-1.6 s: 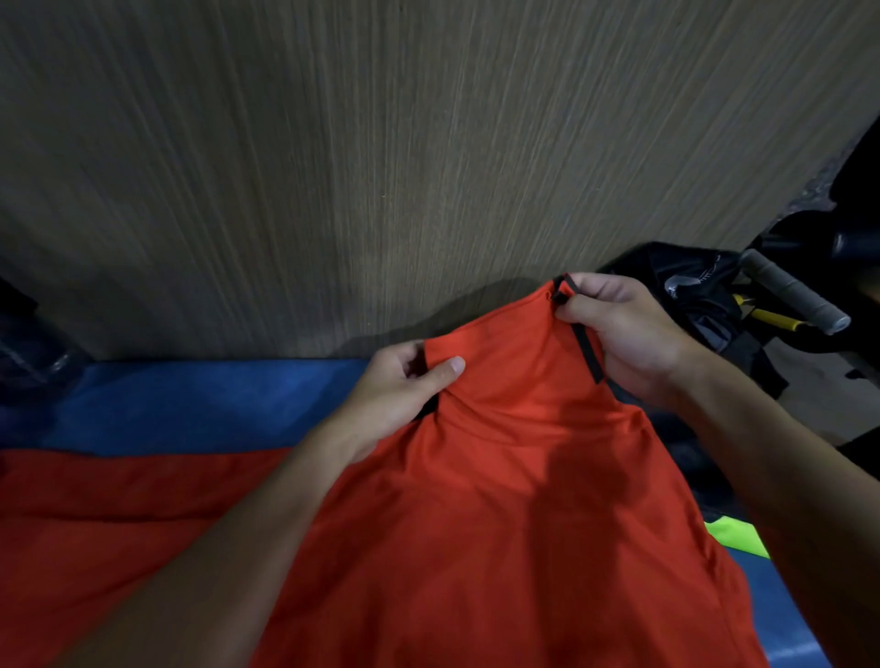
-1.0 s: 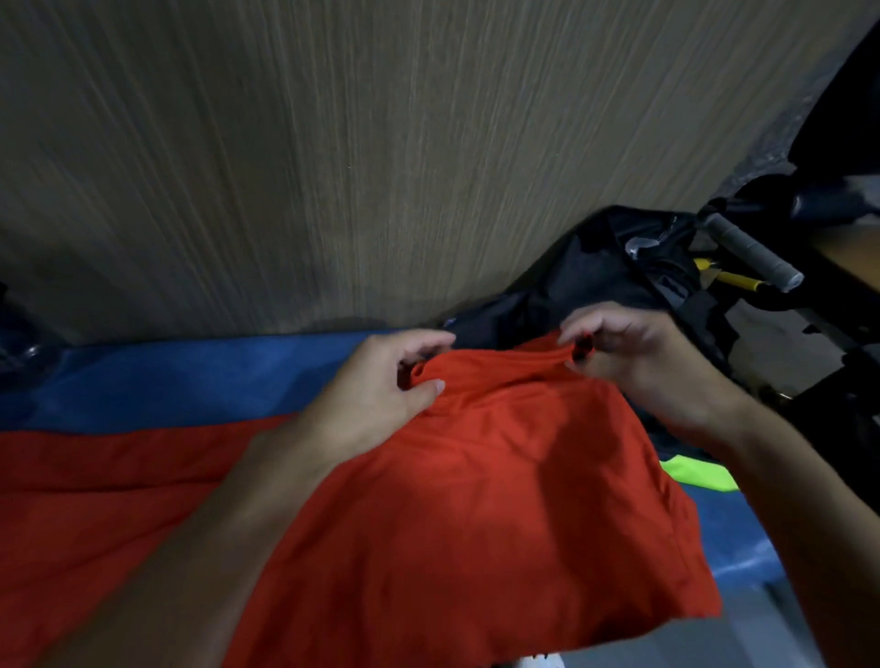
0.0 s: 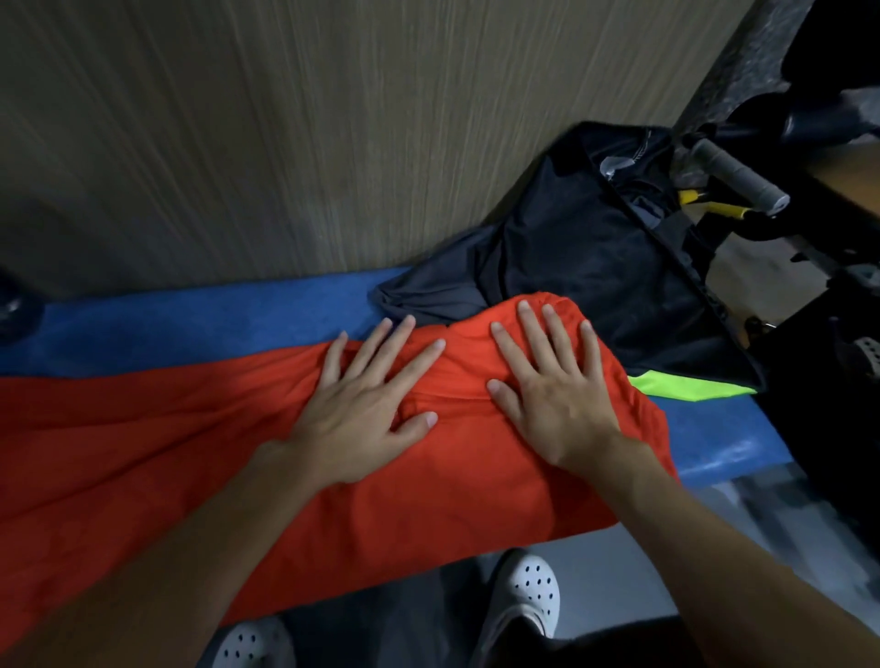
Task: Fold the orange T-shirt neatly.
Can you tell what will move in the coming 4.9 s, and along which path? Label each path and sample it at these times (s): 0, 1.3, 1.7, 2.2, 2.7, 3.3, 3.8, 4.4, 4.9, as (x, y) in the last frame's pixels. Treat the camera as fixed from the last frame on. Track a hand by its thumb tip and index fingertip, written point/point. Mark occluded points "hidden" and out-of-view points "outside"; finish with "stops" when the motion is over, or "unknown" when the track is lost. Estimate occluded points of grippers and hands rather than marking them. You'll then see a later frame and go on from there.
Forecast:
orange T-shirt: (330, 493) (311, 469) (294, 474) (291, 467) (371, 465) (437, 471) (367, 482) (246, 490) (302, 479)
left hand: (432, 414)/(437, 337) (149, 420)/(150, 368) (158, 452)/(167, 381) (264, 434)/(283, 369) (554, 362)/(580, 309) (588, 371)/(591, 358) (466, 349)/(481, 343) (303, 402)/(348, 390) (446, 339)/(444, 309)
right hand: (495, 384)/(502, 328) (272, 405)/(283, 360) (260, 447)/(269, 384) (313, 470)/(317, 413) (602, 435)/(658, 396) (626, 444)/(648, 459) (539, 444)/(549, 439) (296, 512)/(332, 484) (449, 457)/(489, 418)

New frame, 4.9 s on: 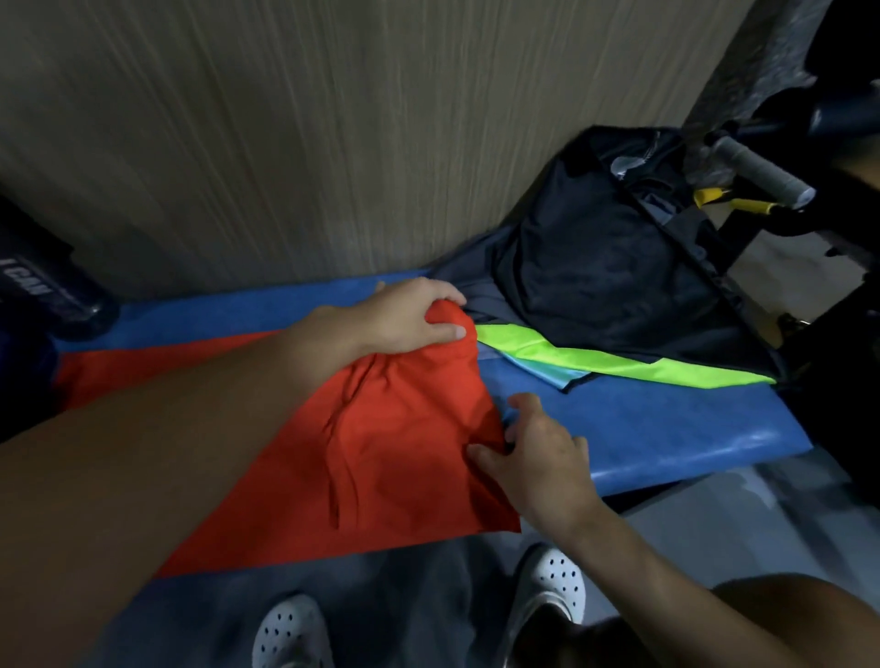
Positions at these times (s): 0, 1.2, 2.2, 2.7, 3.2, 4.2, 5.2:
orange T-shirt: (337, 455) (343, 447) (254, 462) (233, 470) (297, 441) (379, 409) (392, 398)
left hand: (465, 331)/(463, 304) (458, 338)/(460, 280) (42, 570)/outside (29, 587)/outside (148, 532)/(108, 477) (302, 482)/(328, 439) (287, 324)/(292, 317)
right hand: (468, 436)/(505, 402) (473, 451)/(477, 398) (107, 408)/(113, 369) (117, 394)/(110, 395) (246, 330)/(210, 325) (308, 340)/(310, 325) (399, 447)/(397, 429)

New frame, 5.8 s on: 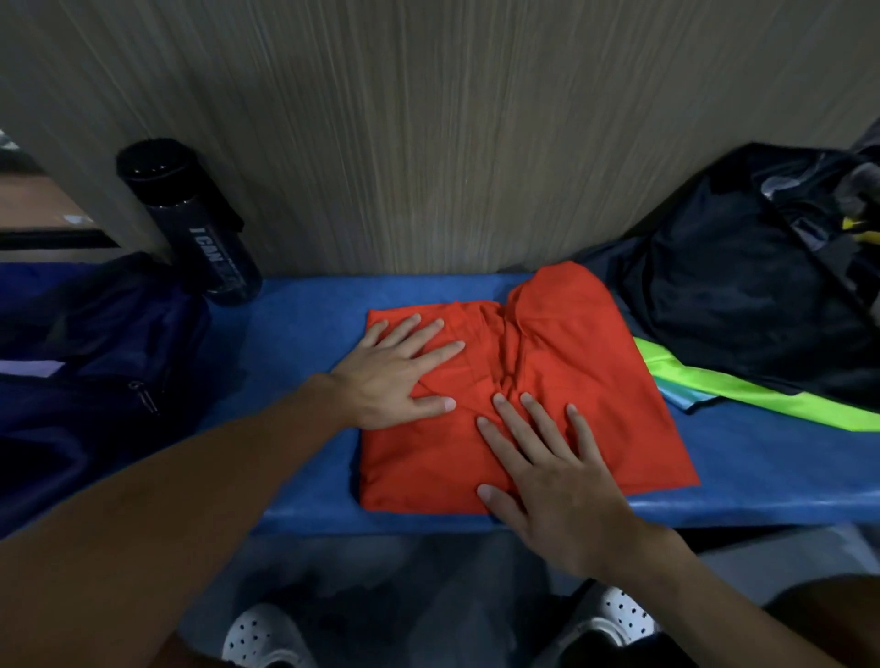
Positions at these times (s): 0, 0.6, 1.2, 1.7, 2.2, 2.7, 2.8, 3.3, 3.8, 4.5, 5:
orange T-shirt: (516, 393) (513, 407) (529, 376) (474, 383) (470, 385) (496, 374) (506, 377) (504, 384) (513, 376) (469, 399) (458, 401)
left hand: (451, 405)/(461, 339) (559, 332)/(613, 298) (541, 273)/(549, 259) (390, 328)/(420, 306) (399, 403)/(413, 321) (417, 413)/(424, 330) (424, 418)/(428, 338) (412, 348)/(428, 324) (464, 364)/(467, 319) (440, 394)/(418, 348) (436, 367)/(420, 329)
right hand: (481, 489)/(487, 428) (614, 431)/(667, 395) (658, 367)/(670, 370) (514, 450)/(504, 429) (449, 508)/(453, 462) (531, 462)/(521, 453) (558, 447)/(546, 438) (595, 419)/(578, 387) (541, 424)/(548, 420) (495, 393)/(495, 357) (492, 383)/(497, 335)

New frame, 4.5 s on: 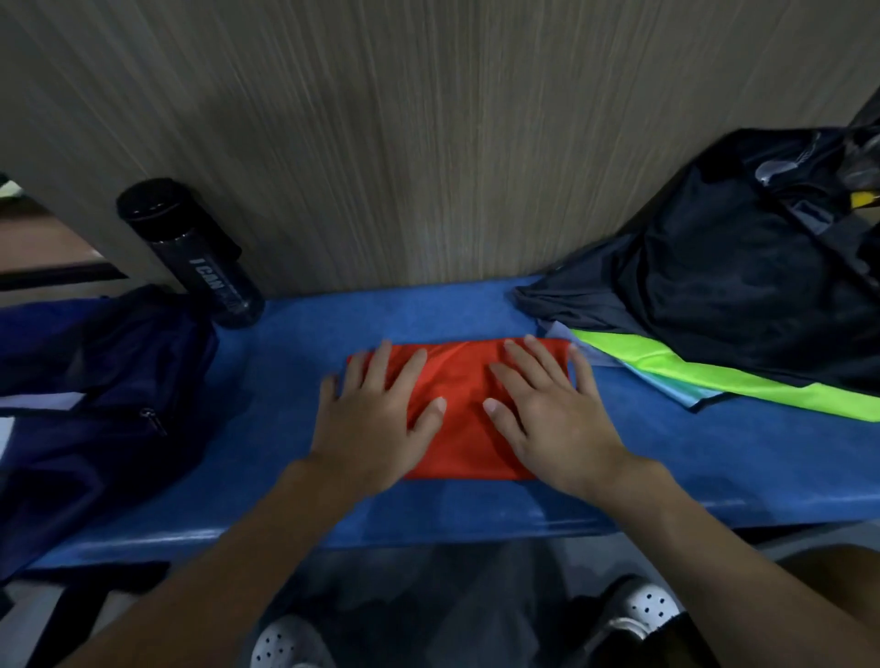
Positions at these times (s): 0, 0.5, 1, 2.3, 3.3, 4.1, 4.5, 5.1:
orange T-shirt: (465, 409) (452, 409) stops
left hand: (435, 405)/(414, 360) (431, 378)/(418, 341) (394, 350)/(389, 356) (398, 337)/(392, 342) (403, 353)/(409, 347) (402, 353)/(407, 352) (398, 348)/(399, 352) (427, 338)/(429, 312)
right hand: (487, 402)/(490, 365) (487, 392)/(493, 342) (508, 374)/(514, 335) (503, 385)/(511, 353) (504, 383)/(507, 343) (503, 384)/(509, 352) (503, 384)/(508, 352) (481, 382)/(489, 350)

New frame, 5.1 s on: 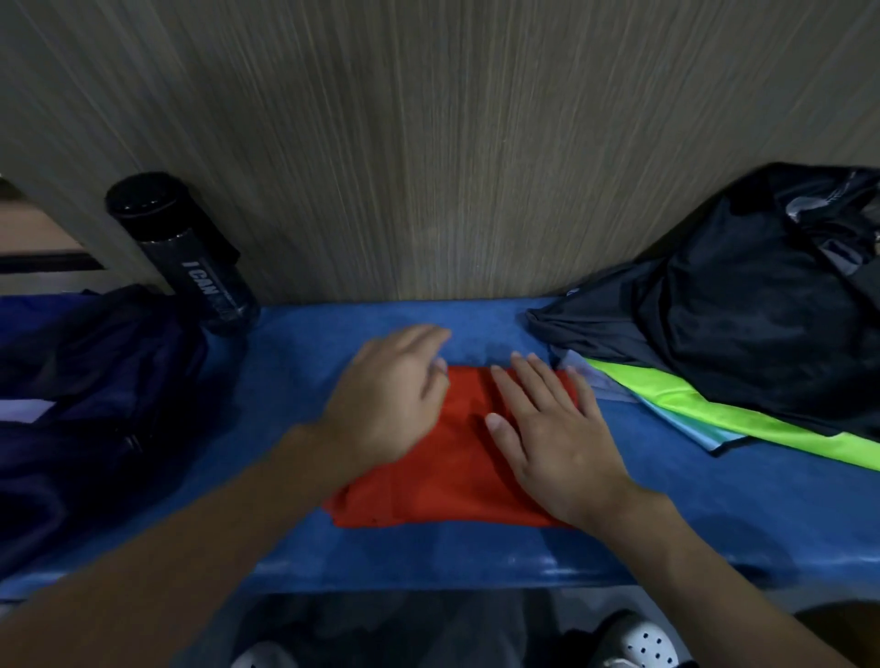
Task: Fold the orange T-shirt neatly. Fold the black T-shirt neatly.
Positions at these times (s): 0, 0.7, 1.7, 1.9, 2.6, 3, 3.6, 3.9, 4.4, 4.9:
orange T-shirt: (461, 448) (446, 444) (342, 331) (350, 329) stops
black T-shirt: (763, 303) (763, 303) (763, 303) (763, 303) (819, 289) (814, 294) outside outside hidden hidden
left hand: (438, 363)/(439, 333) (438, 473)/(422, 401) (344, 345)/(344, 309) (353, 327)/(347, 300) (695, 307)/(668, 282) (690, 287)/(674, 284) (846, 53)/(865, 63) outside (826, 229)/(734, 153) outside
right hand: (493, 413)/(501, 376) (481, 458)/(484, 395) (368, 341)/(374, 304) (391, 348)/(398, 312) (770, 365)/(775, 329) (845, 329)/(875, 291) outside outside outside unknown

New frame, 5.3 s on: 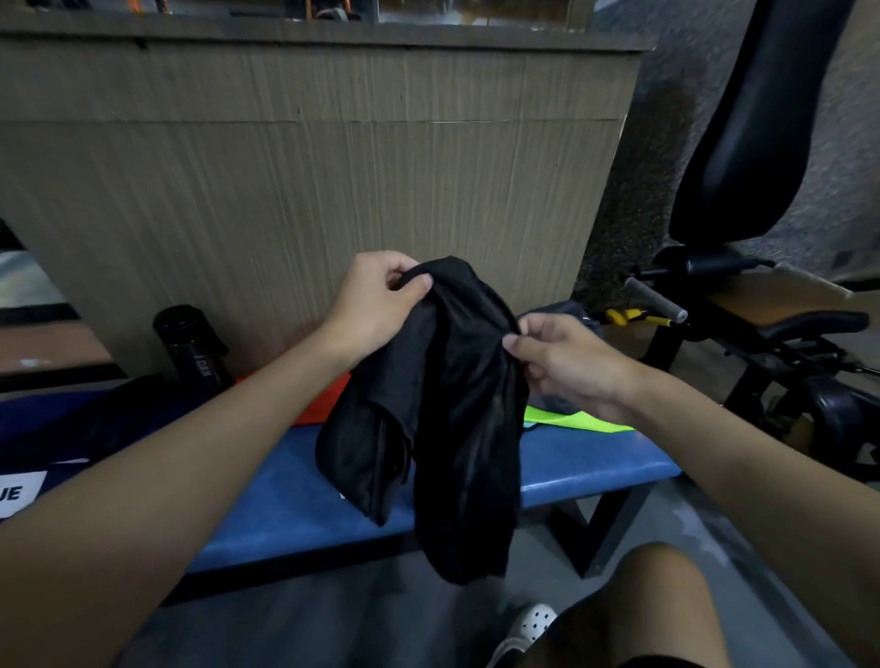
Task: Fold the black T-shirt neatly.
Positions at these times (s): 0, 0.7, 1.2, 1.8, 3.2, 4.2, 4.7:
black T-shirt: (447, 413) (476, 465) (463, 471) (467, 469) (460, 463) (478, 461) (506, 459)
left hand: (427, 283)/(430, 280) (465, 287)/(465, 298) (464, 304)/(464, 298) (464, 285)/(467, 303) (485, 343)/(474, 343) (482, 383)/(473, 351) (480, 396)/(490, 392)
right hand: (502, 340)/(520, 347) (504, 291)/(517, 294) (511, 288)/(508, 300) (505, 333)/(502, 341) (507, 289)/(513, 299) (511, 273)/(513, 289) (534, 261)/(538, 276)

